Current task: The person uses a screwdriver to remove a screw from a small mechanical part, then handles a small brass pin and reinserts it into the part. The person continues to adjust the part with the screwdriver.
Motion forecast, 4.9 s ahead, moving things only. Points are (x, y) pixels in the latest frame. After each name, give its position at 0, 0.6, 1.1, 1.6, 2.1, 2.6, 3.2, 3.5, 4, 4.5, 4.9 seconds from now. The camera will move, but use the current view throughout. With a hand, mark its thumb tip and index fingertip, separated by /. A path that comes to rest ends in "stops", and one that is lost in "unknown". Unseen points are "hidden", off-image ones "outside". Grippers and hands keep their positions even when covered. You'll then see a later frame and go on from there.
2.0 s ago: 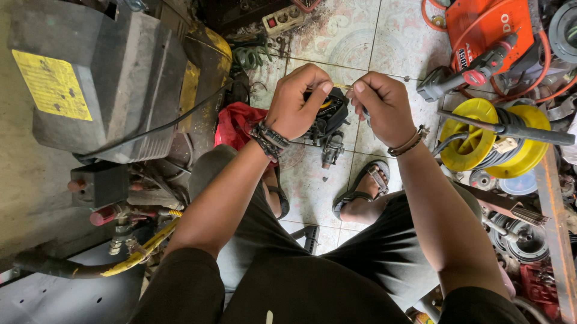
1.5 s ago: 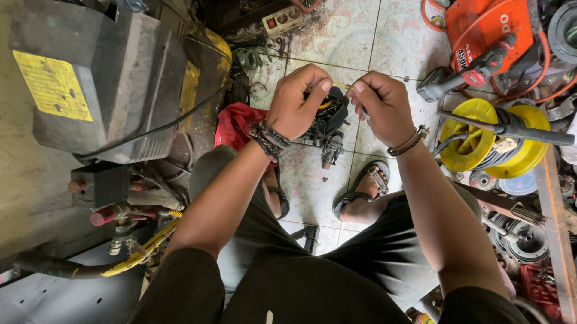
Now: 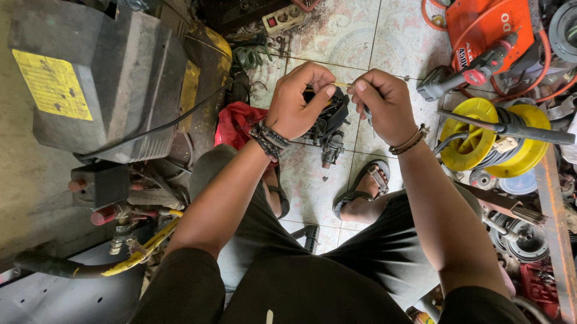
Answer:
small brass pin: (341, 85) (340, 92) (341, 92) (340, 93) (339, 94) (339, 86) (337, 89) (340, 88) (337, 101) (338, 100) (328, 89)
blue and grey screwdriver: (367, 112) hidden hidden hidden hidden hidden hidden hidden (368, 100) (369, 100) (363, 115)
left hand: (330, 84)/(334, 80) (336, 89)/(339, 89) (336, 89)/(339, 90) (336, 90)/(339, 93) (333, 89)/(336, 91) (327, 78)/(330, 84) (330, 86)/(333, 89) (332, 85)/(335, 87) (335, 94)/(337, 97) (336, 93)/(341, 96) (325, 80)/(334, 74)
right hand: (359, 81)/(353, 92) (347, 92)/(343, 92) (348, 92)/(344, 90) (344, 96)/(342, 91) (343, 96)/(342, 95) (347, 89)/(345, 87) (336, 94)/(338, 91) (345, 88)/(341, 79) (342, 98)/(338, 86) (347, 90)/(344, 86) (355, 90)/(350, 88)

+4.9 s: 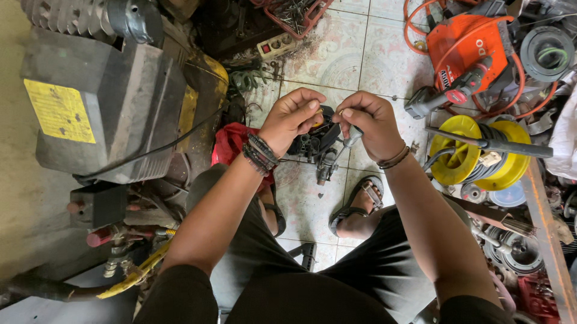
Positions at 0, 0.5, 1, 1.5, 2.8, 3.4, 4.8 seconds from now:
small brass pin: (319, 112) (329, 113) (328, 110) (327, 112) (331, 114) (330, 114) (329, 110)
blue and grey screwdriver: (352, 135) (351, 138) (352, 134) (360, 120) (360, 120) (355, 123) (344, 143)
left hand: (316, 103)/(324, 98) (324, 112)/(330, 105) (324, 110)/(329, 105) (322, 109)/(329, 105) (323, 112)/(328, 113) (325, 114)/(328, 112) (307, 132)/(298, 122)
right hand: (344, 112)/(340, 110) (339, 118)/(339, 111) (336, 114)/(340, 105) (336, 114)/(338, 108) stops

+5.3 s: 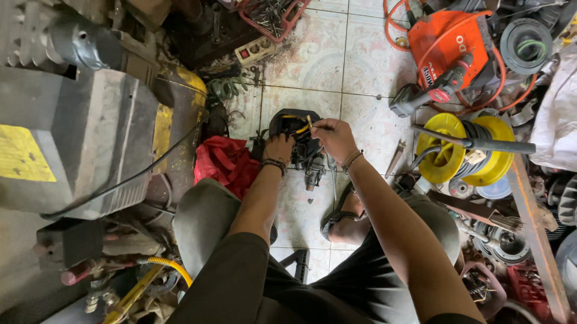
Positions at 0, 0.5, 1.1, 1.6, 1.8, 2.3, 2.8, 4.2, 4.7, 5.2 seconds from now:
small brass pin: (309, 122) (312, 121) (329, 94) (338, 99) (335, 102) (342, 94) (345, 94) (347, 94) (323, 125) (304, 147)
blue and grey screwdriver: (330, 160) (332, 161) (335, 139) (338, 153) (338, 153) (340, 147) (341, 145) (345, 144) (338, 162) hidden
grey metal carburetor body: (261, 142) (261, 147) (304, 110) (304, 121) (304, 120) (311, 119) (311, 130) (293, 119) stops
left hand: (290, 143)/(288, 140) (290, 154)/(285, 145) (306, 118)/(287, 104) (297, 114)/(291, 109) (290, 107)/(299, 107) (311, 127)/(301, 116) (331, 156)/(307, 95) (311, 132)/(283, 95) stops
right hand: (310, 131)/(311, 126) (313, 129)/(314, 127) (331, 104)/(329, 102) (341, 113)/(334, 108) (337, 114)/(333, 110) (343, 107)/(340, 104) (344, 105)/(342, 102) (345, 104)/(344, 103) (326, 129)/(321, 130) (302, 152)/(304, 150)

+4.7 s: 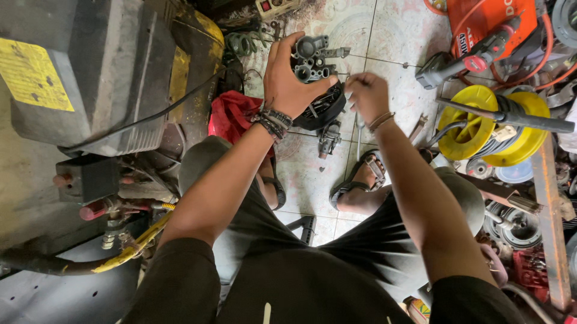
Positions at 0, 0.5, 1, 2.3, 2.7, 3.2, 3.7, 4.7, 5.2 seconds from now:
small brass pin: (348, 79) (322, 108) hidden hidden hidden hidden hidden hidden hidden
blue and grey screwdriver: (360, 121) hidden hidden (423, 69) (424, 77) (399, 86) (378, 79) (370, 84) (361, 87)
grey metal carburetor body: (315, 60) (316, 62) (316, 58) (313, 87) (318, 85) (318, 83) (306, 77) (309, 82) (308, 82)
left hand: (332, 76)/(305, 36) (334, 77)/(306, 35) (334, 74)/(305, 30) (326, 105)/(308, 59) (327, 102)/(314, 60) (328, 100)/(312, 57) (322, 87)/(297, 52) (322, 94)/(301, 60) (320, 93)/(300, 60)
right hand: (350, 85)/(345, 85) (320, 113)/(322, 112) (324, 123)/(322, 130) (462, 53)/(486, 49) (474, 67)/(494, 68) (441, 71)/(452, 75) (399, 71)/(437, 57) (385, 79)/(407, 75) (371, 86)/(384, 81)

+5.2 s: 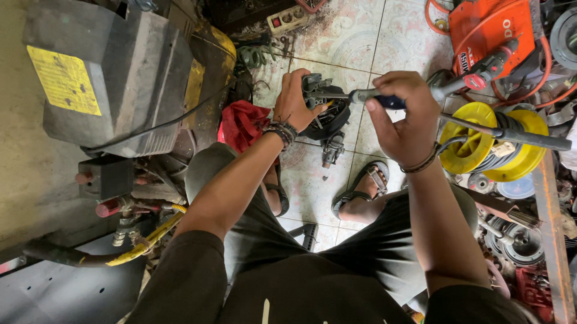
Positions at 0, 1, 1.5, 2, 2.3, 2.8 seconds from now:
blue and grey screwdriver: (362, 96) (368, 87) stops
right hand: (371, 95)/(383, 92) (386, 93)/(411, 57) (393, 89)/(417, 64) (397, 87)/(411, 64) (399, 86)/(409, 69) (392, 86)/(412, 63)

